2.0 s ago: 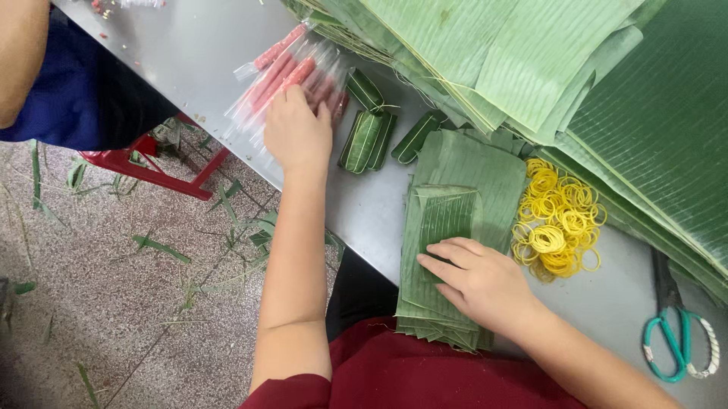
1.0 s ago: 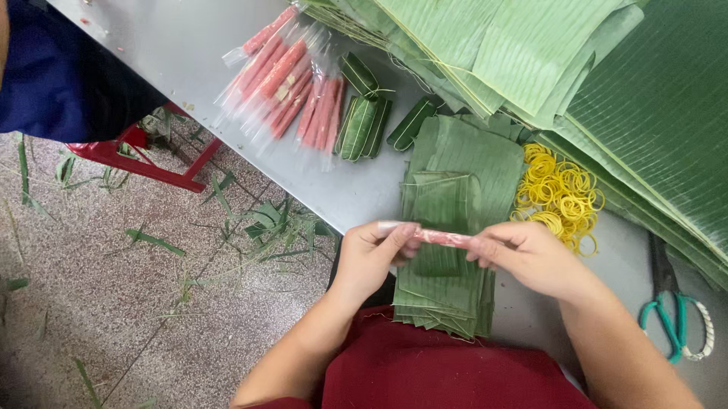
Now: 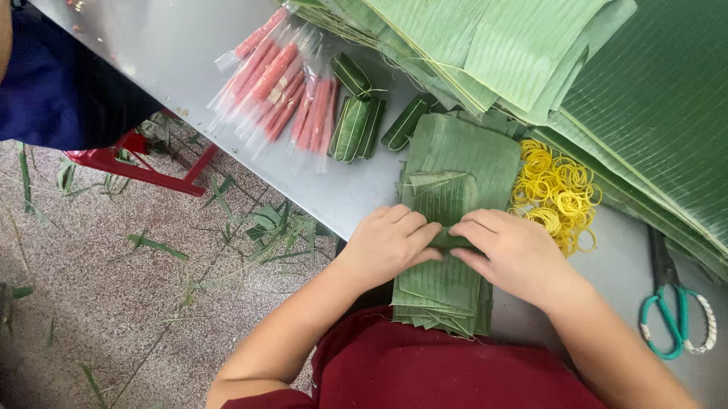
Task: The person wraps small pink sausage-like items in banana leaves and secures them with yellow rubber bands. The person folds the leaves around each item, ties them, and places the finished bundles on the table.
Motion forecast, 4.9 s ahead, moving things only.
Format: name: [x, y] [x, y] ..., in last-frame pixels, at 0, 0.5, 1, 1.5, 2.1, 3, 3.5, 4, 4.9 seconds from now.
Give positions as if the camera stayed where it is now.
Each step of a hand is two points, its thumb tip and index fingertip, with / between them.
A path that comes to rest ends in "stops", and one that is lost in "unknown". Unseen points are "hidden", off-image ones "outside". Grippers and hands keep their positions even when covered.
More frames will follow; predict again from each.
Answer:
small dark banana leaf piece: [444, 210] [446, 205] [445, 211] [452, 232] [448, 230] hidden hidden hidden hidden
banana leaf wrapper: [457, 168] [457, 168] [457, 168] [457, 168] [457, 168] [462, 179] [453, 166] [440, 220] [464, 222]
left hand: [433, 257]/[433, 231] [433, 246]/[440, 225] [425, 306]/[438, 274] [445, 245]/[447, 234] [443, 243]/[442, 224] [457, 202]/[458, 172] [447, 186]/[447, 148] [435, 218]/[447, 191] [468, 265]/[455, 185]
right hand: [460, 256]/[457, 235] [454, 247]/[454, 224] [459, 237]/[452, 214] [460, 257]/[458, 229] [461, 249]/[458, 222] [470, 203]/[472, 175] [462, 187]/[464, 154] [457, 229]/[453, 175] [472, 247]/[466, 195]

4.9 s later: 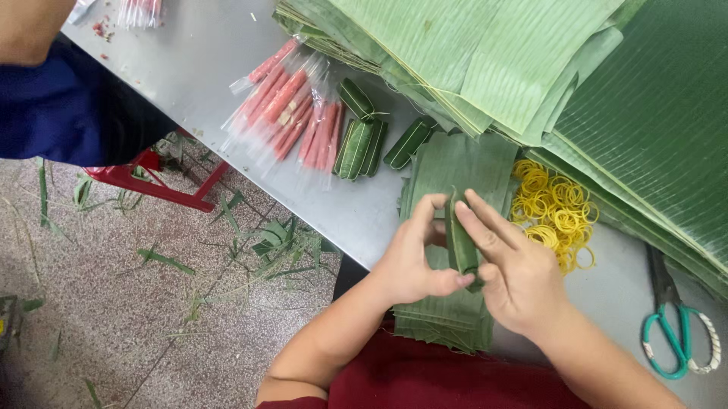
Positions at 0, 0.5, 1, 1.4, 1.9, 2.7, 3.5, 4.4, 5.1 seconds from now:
banana leaf wrapper: [462, 239] [465, 270] [470, 279] [473, 285] [486, 279] [441, 260] [443, 239] [438, 229] [419, 266]
yellow rubber band: hidden hidden hidden hidden hidden [504, 244] [439, 240] [451, 236] [411, 269]
left hand: [469, 281]/[456, 203] [450, 299]/[477, 235] [453, 268]/[484, 253] [459, 314]/[483, 246] [485, 316]/[477, 239] [427, 315]/[450, 217] [455, 289]/[444, 205] [457, 271]/[419, 183] [431, 320]/[424, 217]
right hand: [472, 263]/[466, 213] [459, 293]/[455, 280] [456, 280]/[451, 254] [483, 248]/[469, 246] [488, 226]/[462, 236] [504, 254]/[501, 242] [449, 284]/[460, 280] [457, 270]/[441, 235] [461, 235]/[446, 237]

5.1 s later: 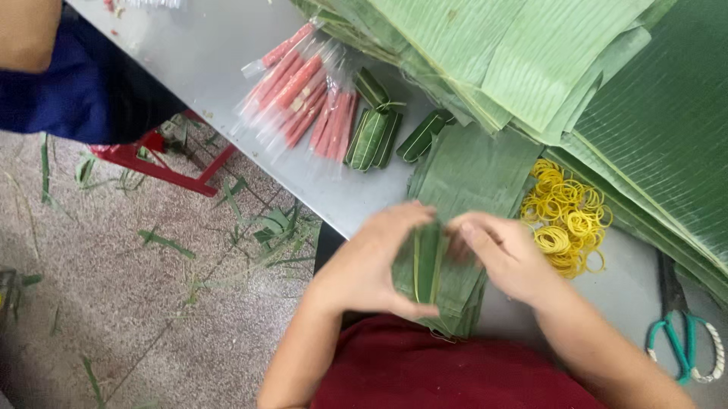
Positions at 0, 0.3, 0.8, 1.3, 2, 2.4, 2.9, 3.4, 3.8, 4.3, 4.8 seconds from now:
banana leaf wrapper: [425, 261] [419, 140] stops
pale banana leaf piece: [555, 62] [556, 54] [564, 46] [551, 54] [382, 187] [436, 211] [349, 159] [498, 202] [464, 241] [436, 259] [460, 247]
stack of cut banana leaves: [461, 233] [461, 233] [462, 233] [468, 236] [434, 211] stops
left hand: [433, 316]/[432, 213] [392, 165]/[408, 112] [441, 200]/[399, 172] [445, 228]/[422, 203] [347, 180]/[370, 167] [411, 200]/[419, 194] [343, 142]/[356, 133] [453, 245]/[470, 229] [420, 208]/[450, 190] [414, 196]/[435, 203] [444, 255]/[434, 252]
right hand: [467, 232]/[451, 234] [534, 129]/[544, 81] [534, 120]/[532, 102] [522, 127]/[518, 107] [468, 271]/[437, 246] [467, 212]/[454, 210] [588, 301]/[565, 311] [497, 187]/[490, 156] [485, 228]/[466, 209] [452, 290]/[423, 250] [476, 217]/[477, 214]

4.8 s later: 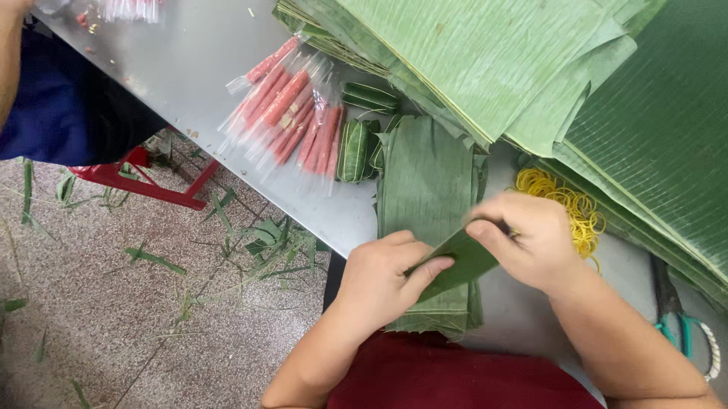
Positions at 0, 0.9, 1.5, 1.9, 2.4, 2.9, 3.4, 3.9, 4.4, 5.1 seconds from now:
banana leaf wrapper: [413, 149] [413, 149] [413, 149] [413, 149] hidden hidden hidden [375, 143] stops
pale banana leaf piece: [457, 259] [549, 178] [430, 228] [462, 226] [453, 234] stops
banana leaf wrapper: [427, 204] [427, 204] [427, 204] [461, 218] [453, 219] stops
stack of cut banana leaves: [429, 225] [429, 225] [430, 228] [464, 238] [454, 238] stops
bunch of wrapped pink sausages: [286, 109] [286, 109] [286, 109] [286, 109] [286, 109] [285, 107] [284, 110] [253, 103] stops
tied banana leaf bundle: [354, 151] [354, 151] [354, 151] [354, 151] [353, 140] [352, 131] [351, 139] [309, 144] [317, 144] [317, 144]
tied banana leaf bundle: hidden hidden [340, 150] [340, 150] [340, 150] [340, 150] [340, 150] [292, 154] stops
tied banana leaf bundle: [390, 141] [390, 141] [390, 141] [390, 141] [399, 133] [383, 130] [384, 121] [345, 135] [352, 150] [352, 150]
left hand: [442, 266]/[431, 263] [316, 243]/[320, 237] [373, 191]/[361, 205] [436, 224]/[416, 187] [407, 167]/[411, 135] [392, 180]/[387, 150] [408, 158]/[413, 137] [383, 175]/[373, 146] [298, 137]/[286, 135] [425, 257]/[425, 246]
right hand: [471, 226]/[472, 223] [575, 179]/[575, 188] [441, 284]/[412, 250] [464, 292]/[434, 260] [461, 288]/[435, 263] [459, 292]/[432, 262] [459, 292]/[431, 262] [455, 295]/[430, 267] [456, 293]/[430, 262] [472, 273]/[457, 257]

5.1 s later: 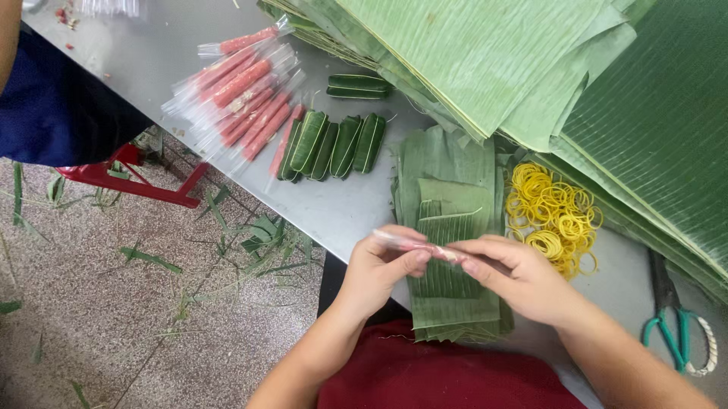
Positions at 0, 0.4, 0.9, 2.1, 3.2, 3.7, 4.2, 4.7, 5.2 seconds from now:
pink sausage in plastic wrap: [432, 250] [441, 263] [446, 265] hidden hidden hidden hidden hidden hidden
banana leaf wrapper: [448, 216] [448, 216] [448, 216] [448, 216] [448, 216] [450, 215] [446, 193] [446, 183] [439, 257]
left hand: [421, 254]/[421, 242] [413, 261]/[396, 271] [434, 284]/[439, 261] [443, 333]/[443, 314] [448, 255]/[443, 248] [439, 236]/[437, 219] [439, 203]/[431, 190] [438, 202]/[434, 165] [451, 258]/[455, 225]
right hand: [469, 269]/[454, 253] [467, 270]/[487, 279] [473, 295]/[458, 268] [460, 270]/[447, 244] [460, 276]/[459, 248] [456, 251]/[453, 229] [458, 212]/[452, 185] [459, 203]/[456, 172] [469, 245]/[451, 210]

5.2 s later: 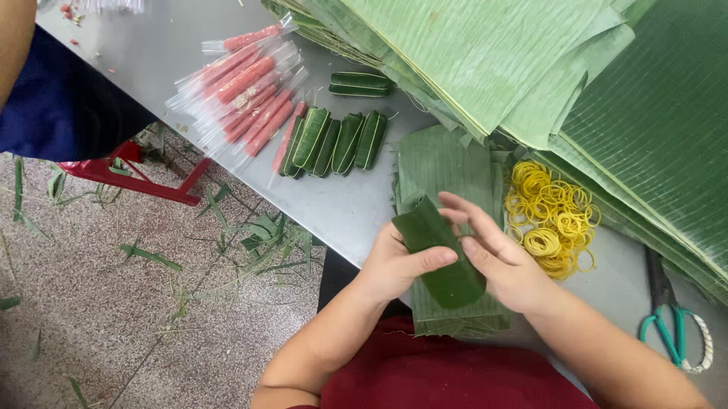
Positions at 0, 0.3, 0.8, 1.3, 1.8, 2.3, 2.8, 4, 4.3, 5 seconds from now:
yellow rubber band: hidden hidden hidden hidden hidden hidden hidden [567, 199] [495, 236] [445, 241]
banana leaf wrapper: [439, 252] [424, 245] [466, 249] [457, 252] [457, 250] [458, 248] [477, 275] [464, 264] [443, 256] [441, 238]
left hand: [451, 255]/[455, 222] [448, 245]/[434, 213] [443, 316]/[453, 198] [466, 293]/[456, 220] [457, 255]/[486, 302] [460, 300]/[438, 201] [460, 300]/[482, 236] [465, 312]/[454, 214] [419, 296]/[461, 214] [446, 281]/[429, 196]
right hand: [469, 243]/[451, 209] [443, 282]/[433, 246] [470, 295]/[498, 197] [468, 276]/[460, 244] [465, 281]/[472, 264] [498, 253]/[493, 228] [492, 249]/[483, 242] [562, 197]/[561, 194] [485, 240]/[482, 234] [471, 301]/[462, 285]

